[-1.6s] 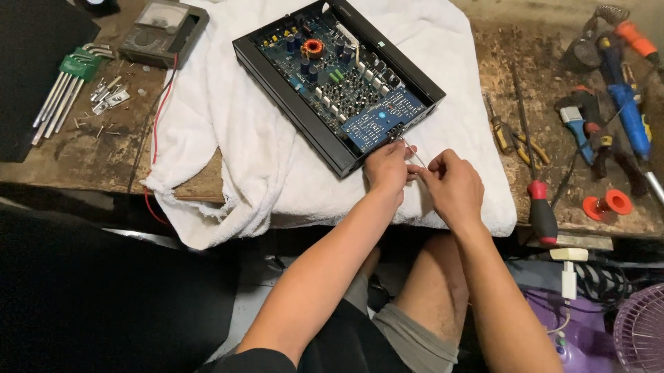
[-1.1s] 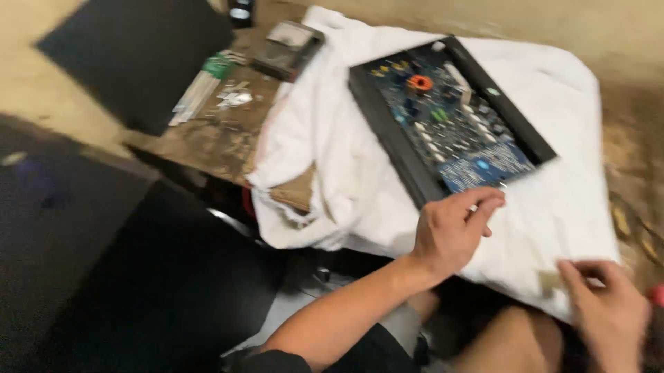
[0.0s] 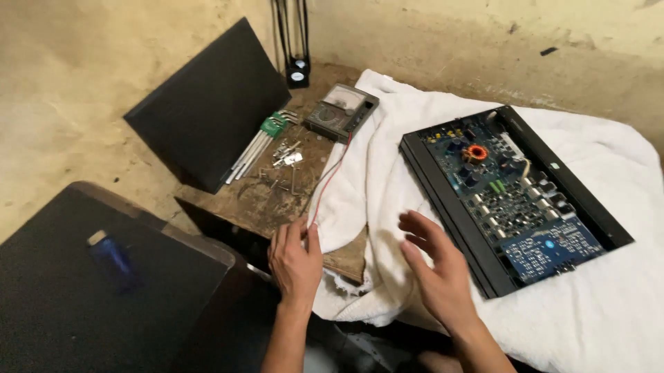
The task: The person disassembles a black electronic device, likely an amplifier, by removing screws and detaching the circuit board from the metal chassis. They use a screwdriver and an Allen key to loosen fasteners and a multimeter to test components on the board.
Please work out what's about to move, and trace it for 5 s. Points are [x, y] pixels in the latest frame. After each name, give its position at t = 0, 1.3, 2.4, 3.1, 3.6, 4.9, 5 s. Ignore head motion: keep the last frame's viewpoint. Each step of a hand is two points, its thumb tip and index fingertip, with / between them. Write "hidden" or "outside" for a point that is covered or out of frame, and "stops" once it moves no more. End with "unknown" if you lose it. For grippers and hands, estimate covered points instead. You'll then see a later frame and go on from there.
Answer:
black metal amplifier chassis: [513, 199] [599, 235] [543, 232] [539, 232] [538, 232] [543, 242] [543, 242]
blue amplifier circuit board: [508, 197] [591, 224] [550, 238] [542, 248] [538, 250] [536, 238] [546, 230]
left hand: [314, 225]/[308, 219] [541, 222]/[505, 177] [536, 326]/[532, 303] [528, 349]/[516, 315] [520, 349]/[509, 320] [533, 325]/[523, 306] [545, 311]/[520, 283]
right hand: [408, 242]/[415, 213] outside [637, 254]/outside [640, 254]/outside [639, 254]/outside outside/[655, 173] outside

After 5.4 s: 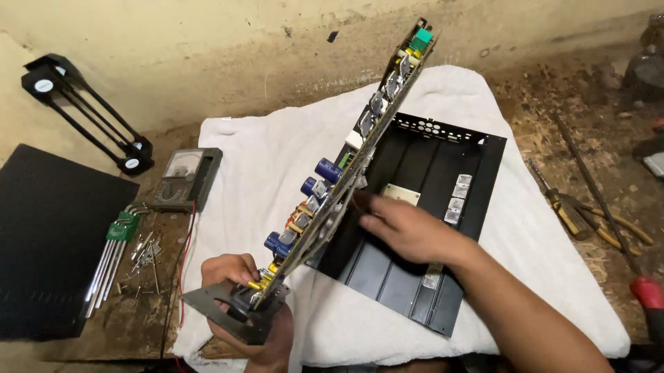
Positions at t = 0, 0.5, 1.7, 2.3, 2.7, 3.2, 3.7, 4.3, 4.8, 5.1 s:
blue amplifier circuit board: [337, 181] [297, 155] [245, 118] [260, 143] [263, 147] [261, 146] [269, 143] stops
left hand: [228, 289]/[246, 284] [188, 280]/[190, 250] [177, 222]/[185, 200] [191, 186]/[212, 189] [205, 180]/[219, 189] stops
right hand: [368, 213]/[376, 218] [376, 207]/[367, 206] [391, 203]/[401, 234] [377, 190]/[376, 182] [363, 194]/[364, 177] [357, 190]/[361, 179] [356, 176]/[360, 166] [372, 182]/[358, 175] [361, 178]/[356, 175] [355, 177]/[357, 173]

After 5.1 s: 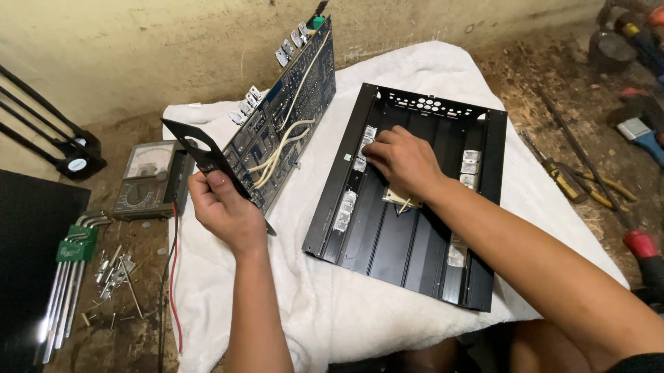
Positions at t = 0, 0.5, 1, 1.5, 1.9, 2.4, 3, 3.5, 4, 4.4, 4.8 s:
black metal amplifier chassis: [411, 193] [411, 193] [411, 193] [411, 193] [411, 193] [408, 192] [409, 192] [482, 43] outside [405, 73] [405, 73]
blue amplifier circuit board: [280, 124] [281, 124] [285, 119] [286, 121] [288, 119] [279, 120] [259, 115] [160, 130] [210, 107] [168, 75] [376, 226]
left hand: [208, 171]/[224, 182] [211, 172]/[226, 182] [209, 171]/[225, 184] [209, 171]/[225, 184] [209, 170]/[226, 184] [208, 172]/[219, 182] [201, 165]/[212, 169] [166, 192]/[186, 192] [170, 196]/[182, 187] [105, 250]/[124, 214] [177, 240]/[235, 204]
right hand: [368, 159]/[369, 155] [366, 156]/[369, 151] [368, 157]/[367, 154] [366, 156]/[369, 154] [386, 129]/[390, 127] [511, 139]/[498, 156] [476, 129]/[475, 137] outside outside outside [636, 106]/[524, 103]

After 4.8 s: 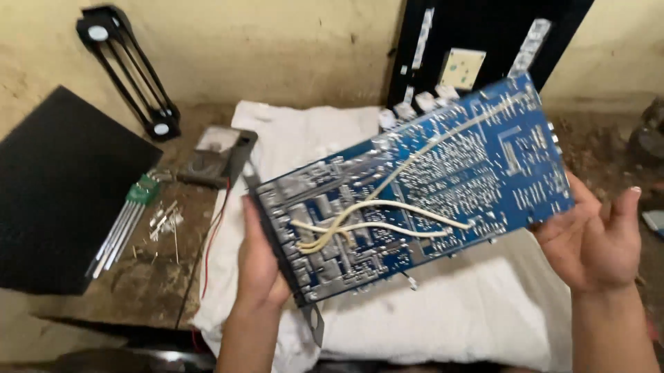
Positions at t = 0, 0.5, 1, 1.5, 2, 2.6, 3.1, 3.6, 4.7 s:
blue amplifier circuit board: [410, 192] [404, 224] [402, 217] [402, 217] [402, 217] [397, 224] [408, 222] [410, 218] [381, 216]
gray analog multimeter: [220, 156] [220, 156] [231, 153] [251, 141] [411, 326] [536, 287] [527, 276] [524, 291] [550, 282]
left hand: [246, 198]/[289, 186] [325, 176]/[307, 176] [256, 159]/[210, 136] [285, 170]/[232, 121] [408, 347]/[359, 270] [306, 255]/[302, 228] [312, 233]/[311, 199] [310, 240]/[314, 224] [466, 266]/[481, 256]
right hand: [627, 184]/[541, 165] [545, 238]/[525, 237] [536, 282]/[544, 271] [517, 311]/[491, 292] [478, 349]/[452, 342] [606, 274]/[569, 248] [582, 257]/[552, 243] [581, 267]/[549, 254] [589, 271]/[557, 257]

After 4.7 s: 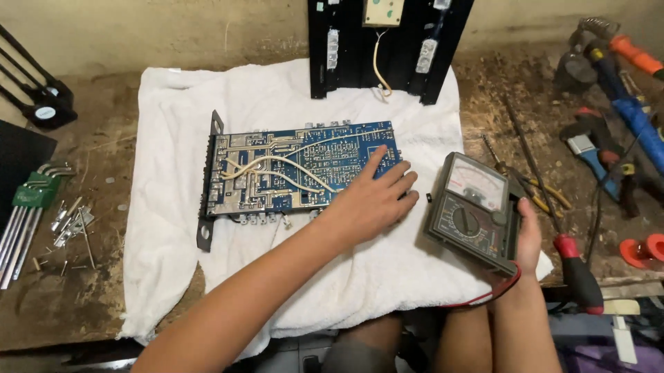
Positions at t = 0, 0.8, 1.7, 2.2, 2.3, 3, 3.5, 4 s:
blue amplifier circuit board: [306, 171] [315, 146] [294, 128] [278, 160] [278, 162] [274, 172] [293, 171] [283, 157]
gray analog multimeter: [475, 212] [460, 226] [457, 216] [440, 214] stops
tiny black fastener: hidden hidden [395, 136] [371, 168] [366, 175] [337, 214] [308, 211] [343, 210]
left hand: [396, 209]/[408, 197] [400, 167]/[408, 143] [374, 142]/[384, 119] [371, 196]/[379, 191] [370, 204]/[375, 201] [193, 129]/[187, 110] [206, 135]/[192, 128] [174, 117]/[164, 99]
right hand: [509, 195]/[482, 187] [521, 212]/[497, 207] [498, 170]/[500, 170] [375, 141]/[374, 135] [372, 136]/[371, 130] [374, 226]/[376, 218] [356, 228]/[356, 224] [384, 226]/[385, 224]

